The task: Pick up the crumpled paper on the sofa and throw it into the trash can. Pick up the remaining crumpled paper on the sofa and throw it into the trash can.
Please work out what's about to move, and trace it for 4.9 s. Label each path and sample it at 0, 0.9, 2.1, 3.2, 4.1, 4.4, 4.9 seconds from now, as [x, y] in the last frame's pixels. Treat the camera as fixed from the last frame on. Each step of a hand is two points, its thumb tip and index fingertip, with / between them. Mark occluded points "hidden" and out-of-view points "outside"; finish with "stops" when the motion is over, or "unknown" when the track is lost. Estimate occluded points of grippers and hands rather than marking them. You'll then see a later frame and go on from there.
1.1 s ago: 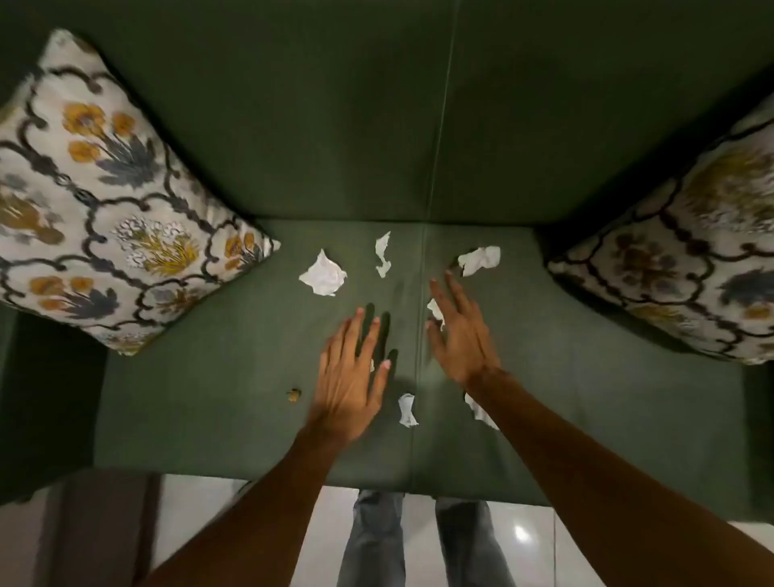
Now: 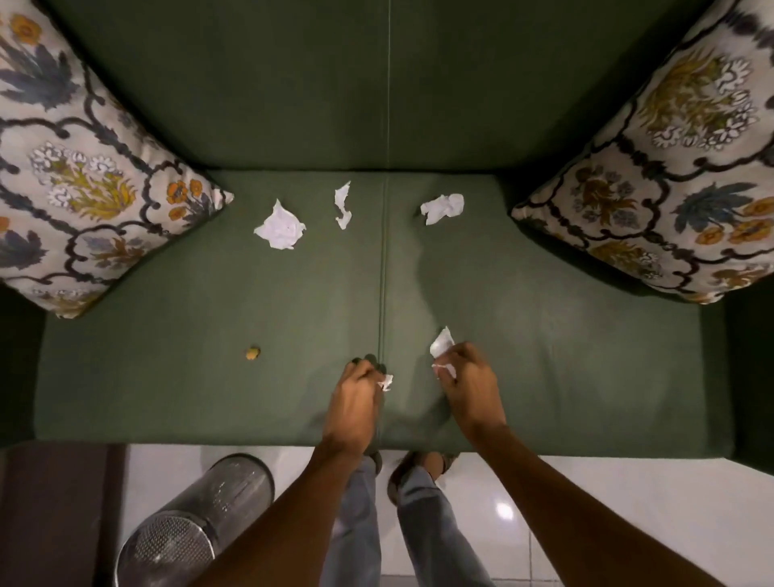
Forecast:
wide crumpled white paper: [281, 226] [281, 226] [281, 226] [281, 226] [298, 300] [285, 353] [219, 443]
thin twisted white paper: [342, 205] [342, 205] [342, 205] [342, 203] [401, 244] hidden hidden
oblong crumpled white paper: [441, 208] [441, 208] [441, 208] [441, 208] [428, 223] [427, 226] [266, 382]
small white paper scrap: [386, 382] outside hidden hidden hidden hidden hidden
crumpled white paper scrap: [445, 369] outside hidden hidden hidden hidden hidden
left hand: [375, 383]/[384, 375] outside [90, 558]/[77, 536] [257, 335]/[260, 322] [298, 315]/[301, 310] [288, 366]/[291, 361] [218, 437]/[214, 431]
right hand: [442, 365]/[446, 356] outside [145, 549]/[130, 500] [349, 217]/[343, 207] [403, 241]/[396, 239] [415, 228]/[417, 226] [267, 393]/[264, 393]

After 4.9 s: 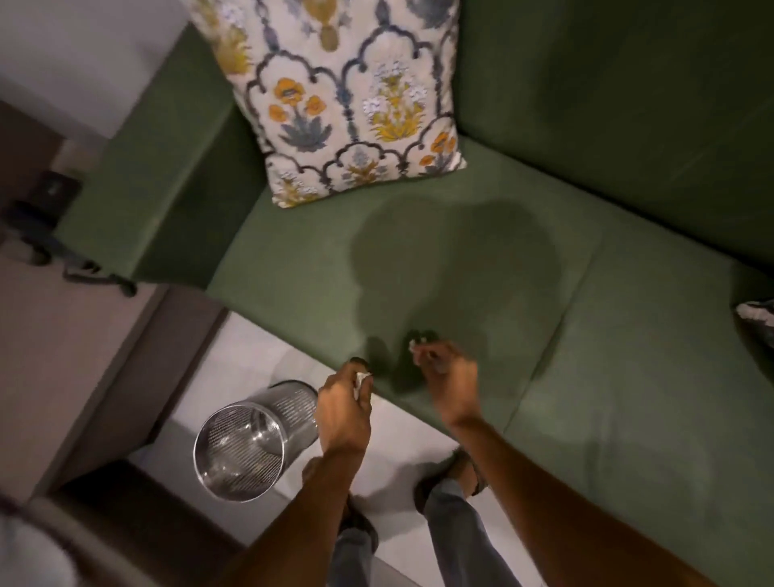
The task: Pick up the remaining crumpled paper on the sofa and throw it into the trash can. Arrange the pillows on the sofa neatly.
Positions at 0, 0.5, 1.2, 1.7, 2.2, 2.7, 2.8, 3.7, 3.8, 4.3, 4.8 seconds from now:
wide crumpled white paper: [362, 380] [206, 478] hidden hidden hidden hidden hidden hidden hidden hidden hidden
oblong crumpled white paper: [417, 346] [249, 454] hidden hidden hidden hidden hidden hidden hidden hidden hidden
floral patterned pillow: [345, 85] [345, 85] [345, 85] [345, 85] [344, 70] [404, 102] [455, 109] [353, 118] stops
floral patterned pillow: [758, 320] [758, 320] [758, 320] [758, 320] [758, 320] [758, 320] [758, 320] [758, 320] [758, 320] outside outside
left hand: [370, 375]/[366, 368] [213, 474]/[214, 467] [217, 446]/[209, 434] [286, 304]/[270, 296] [287, 107]/[248, 145] [318, 48]/[305, 88] [353, 28]/[342, 71] [604, 246]/[589, 274] [729, 272]/[685, 296] outside outside
right hand: [420, 358]/[416, 356] [239, 457]/[237, 447] [231, 449]/[231, 427] [328, 317]/[352, 280] [354, 115]/[434, 89] [395, 99]/[482, 99] [430, 117]/[513, 122] [753, 285]/outside outside outside outside

